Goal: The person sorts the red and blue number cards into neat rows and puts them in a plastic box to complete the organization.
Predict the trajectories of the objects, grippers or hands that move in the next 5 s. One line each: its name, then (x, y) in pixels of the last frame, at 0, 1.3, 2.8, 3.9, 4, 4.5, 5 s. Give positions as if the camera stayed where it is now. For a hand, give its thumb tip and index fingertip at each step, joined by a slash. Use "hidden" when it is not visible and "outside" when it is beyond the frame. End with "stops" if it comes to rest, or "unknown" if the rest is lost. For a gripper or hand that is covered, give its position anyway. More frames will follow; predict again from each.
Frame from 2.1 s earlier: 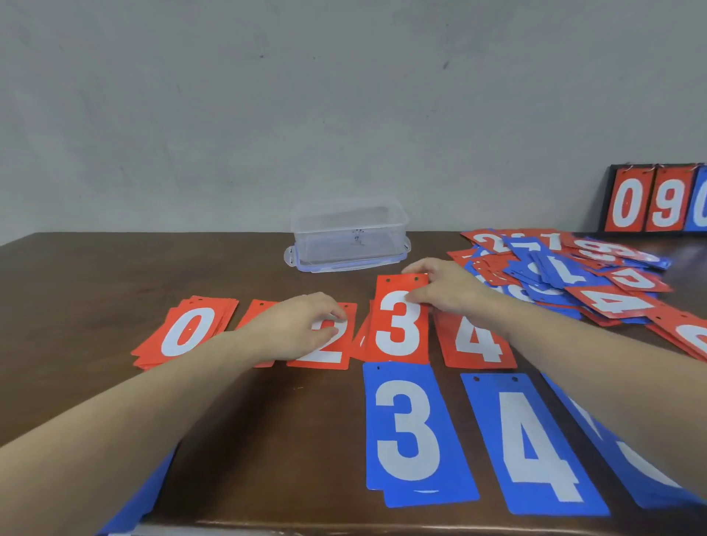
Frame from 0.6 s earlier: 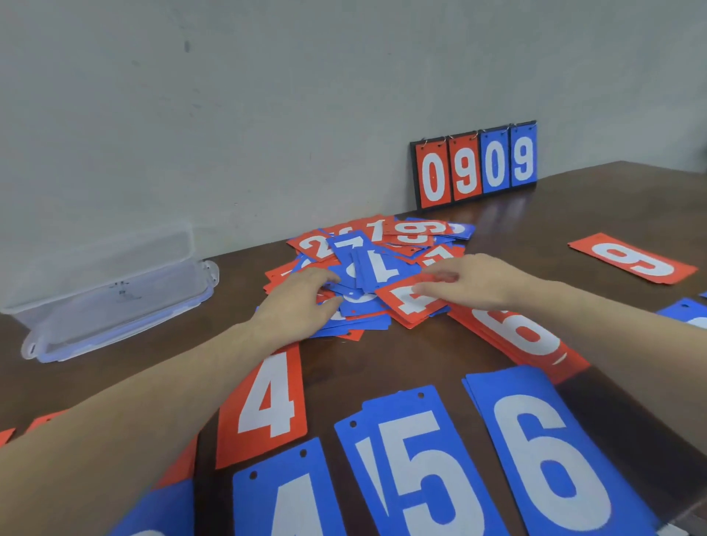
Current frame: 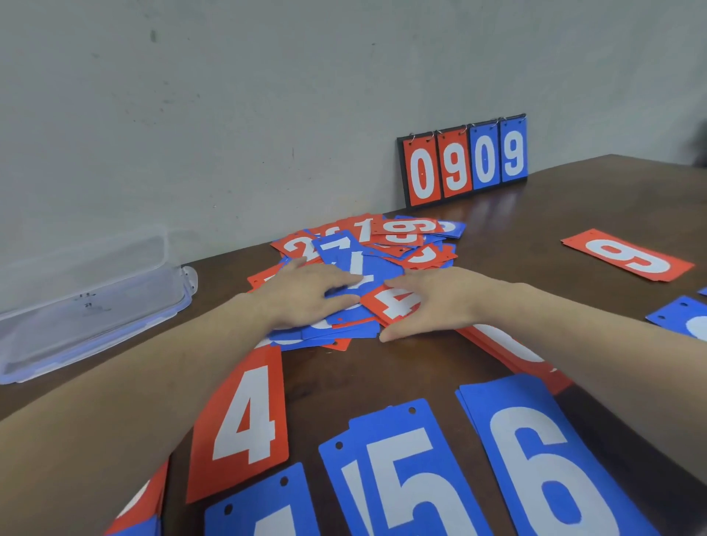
red number 4 card: (398, 303) (312, 258) outside (224, 407) (236, 407) (242, 416) (242, 416)
blue number 1 card: (360, 269) (210, 314) outside outside stops
left hand: (356, 297)/(360, 274) (154, 324)/(159, 314) outside (89, 457)/(98, 455) (110, 440)/(121, 437) (223, 331)/(229, 317) (328, 289)/(327, 266)
right hand: (381, 330)/(384, 281) (347, 295)/(313, 277) (23, 432)/(9, 452) (247, 339)/(238, 313) (247, 353)/(243, 326) (313, 314)/(310, 301) (404, 261)/(397, 254)

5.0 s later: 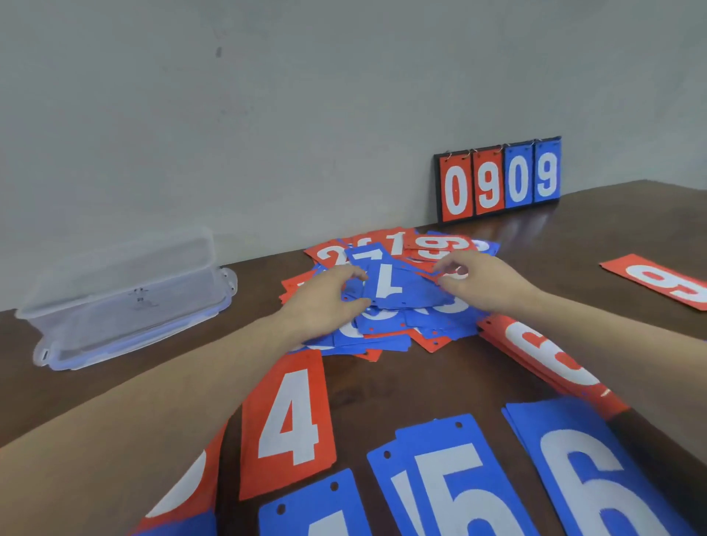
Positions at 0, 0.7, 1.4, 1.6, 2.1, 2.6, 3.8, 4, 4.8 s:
blue number 1 card: (392, 283) (383, 285) (363, 278) (358, 278) (341, 270) (284, 283) outside outside outside
red number 9 card: (441, 243) (436, 247) (432, 256) (435, 261) (437, 246) (399, 265) (182, 419) (121, 458) outside
left hand: (368, 299)/(366, 276) (377, 299)/(384, 274) (332, 282)/(347, 275) (327, 282)/(342, 271) (298, 270)/(324, 271) (243, 280)/(234, 239) outside outside outside
right hand: (444, 276)/(435, 269) (445, 251)/(444, 246) (429, 267)/(445, 241) (427, 279)/(450, 245) (442, 234)/(447, 231) (407, 235)/(398, 244) (187, 380)/(176, 334) (127, 412)/(115, 366) outside

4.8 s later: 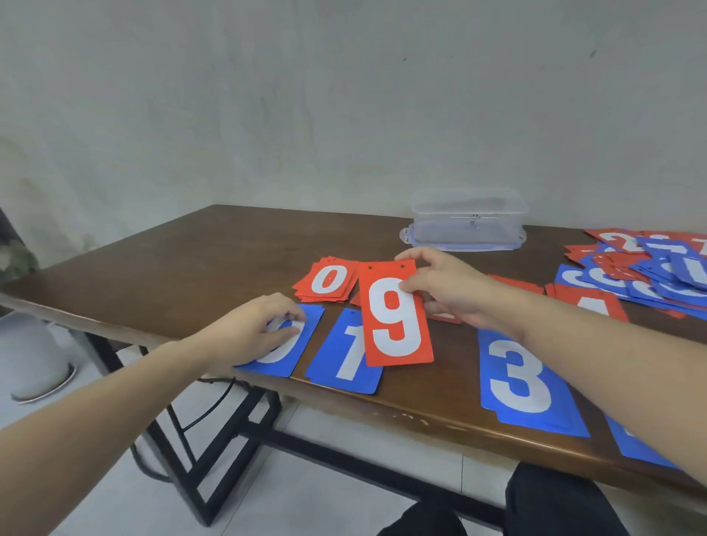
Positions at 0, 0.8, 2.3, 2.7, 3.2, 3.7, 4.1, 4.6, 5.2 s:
red number 9 card: (394, 314) outside outside outside stops
blue number 1 card: (687, 271) (687, 271) (687, 271) (687, 271) (687, 271) outside (694, 272) (678, 246) (587, 242)
left hand: (294, 332)/(305, 327) (569, 300)/(593, 291) outside outside (669, 276)/(663, 255) (687, 283)/outside (672, 274)/(677, 273) (635, 242)/(653, 243) (546, 236)/(547, 220)
right hand: (401, 287)/(395, 266) outside outside outside outside outside outside outside outside

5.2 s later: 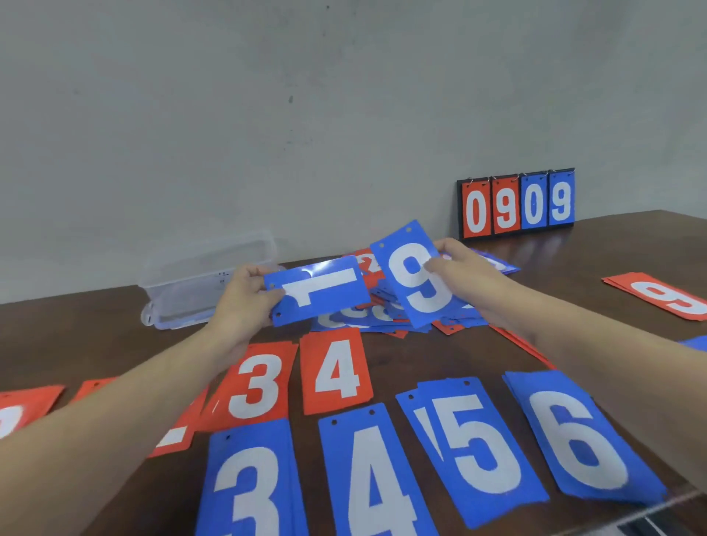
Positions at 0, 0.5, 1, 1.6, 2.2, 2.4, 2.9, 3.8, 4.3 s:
blue number 1 card: (317, 290) (194, 373) outside outside stops
blue number 9 card: (415, 274) (326, 314) (252, 355) (286, 349) (504, 321) (583, 326) outside outside outside
left hand: (281, 292)/(275, 276) (168, 331)/(178, 318) (9, 472)/(40, 452) (93, 426)/(100, 418) (377, 339)/(383, 340) (446, 330)/(453, 334) (581, 322)/(589, 326) (513, 311)/(525, 305) (391, 307)/(401, 297)
right hand: (428, 262)/(422, 258) (326, 307)/(329, 298) (239, 355)/(234, 309) (272, 345)/(265, 300) (507, 304)/(498, 291) (596, 316)/(581, 301) outside (661, 308)/(646, 298) (498, 295)/(487, 289)

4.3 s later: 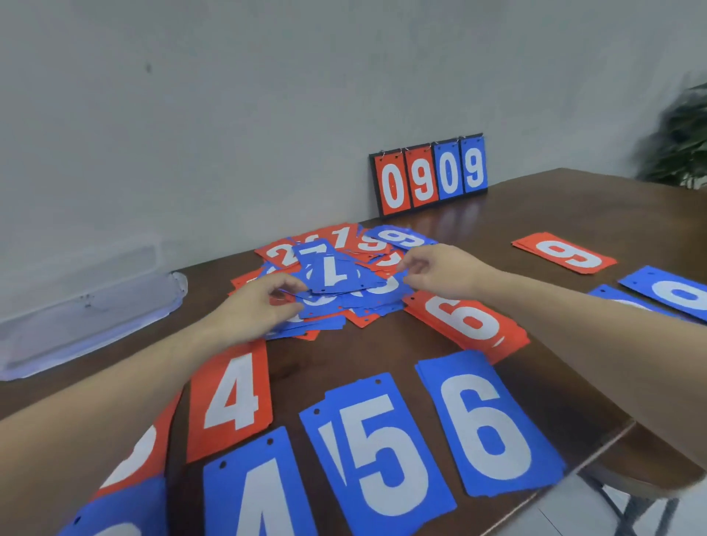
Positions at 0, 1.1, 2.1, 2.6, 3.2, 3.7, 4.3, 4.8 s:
blue number 1 card: (335, 273) (328, 270) (298, 259) (270, 279) (186, 361) outside outside outside
blue number 9 card: (400, 238) (399, 243) (393, 236) (377, 236) (330, 294) (239, 348) (107, 427) (179, 400)
left hand: (297, 307)/(306, 294) (317, 280)/(326, 283) (267, 269)/(275, 260) (223, 281)/(228, 249) (143, 325)/(168, 299) outside outside outside
right hand: (409, 277)/(398, 271) (402, 253)/(415, 258) (408, 239)/(411, 212) (395, 227)/(389, 234) (333, 313)/(340, 243) (238, 338)/(241, 301) (89, 413)/(74, 375) (152, 378)/(149, 368)

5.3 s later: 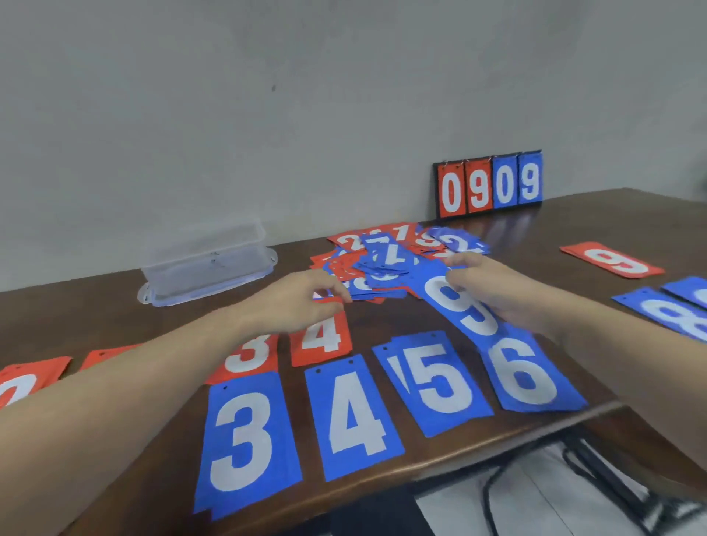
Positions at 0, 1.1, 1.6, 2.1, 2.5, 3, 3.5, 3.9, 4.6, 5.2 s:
blue number 9 card: (458, 301) outside (693, 300) (693, 300) (693, 300) (693, 300) (693, 300) (693, 300) (693, 300) hidden
blue number 1 card: (391, 256) (391, 256) (391, 256) (391, 256) (391, 256) (392, 258) (388, 258) (377, 257) (330, 259) (259, 305)
blue number 2 card: (456, 241) (456, 241) (456, 241) (456, 241) (456, 241) (448, 243) (445, 245) (447, 238) (416, 244) (366, 269)
left hand: (340, 306)/(351, 302) (558, 290)/(571, 292) (515, 282)/(524, 279) (402, 277)/(411, 269) (388, 271)/(387, 252) (392, 271)/(398, 257) (374, 266)/(379, 268) (351, 258)/(357, 256) (297, 256)/(299, 239) (228, 275)/(237, 262)
right hand: (451, 281)/(440, 266) outside (644, 265)/(634, 256) (495, 255)/(486, 252) (461, 246)/(454, 242) (453, 246)/(460, 250) (444, 258)/(459, 241) (456, 237)/(459, 226) (431, 234)/(428, 239) (376, 273)/(377, 229)

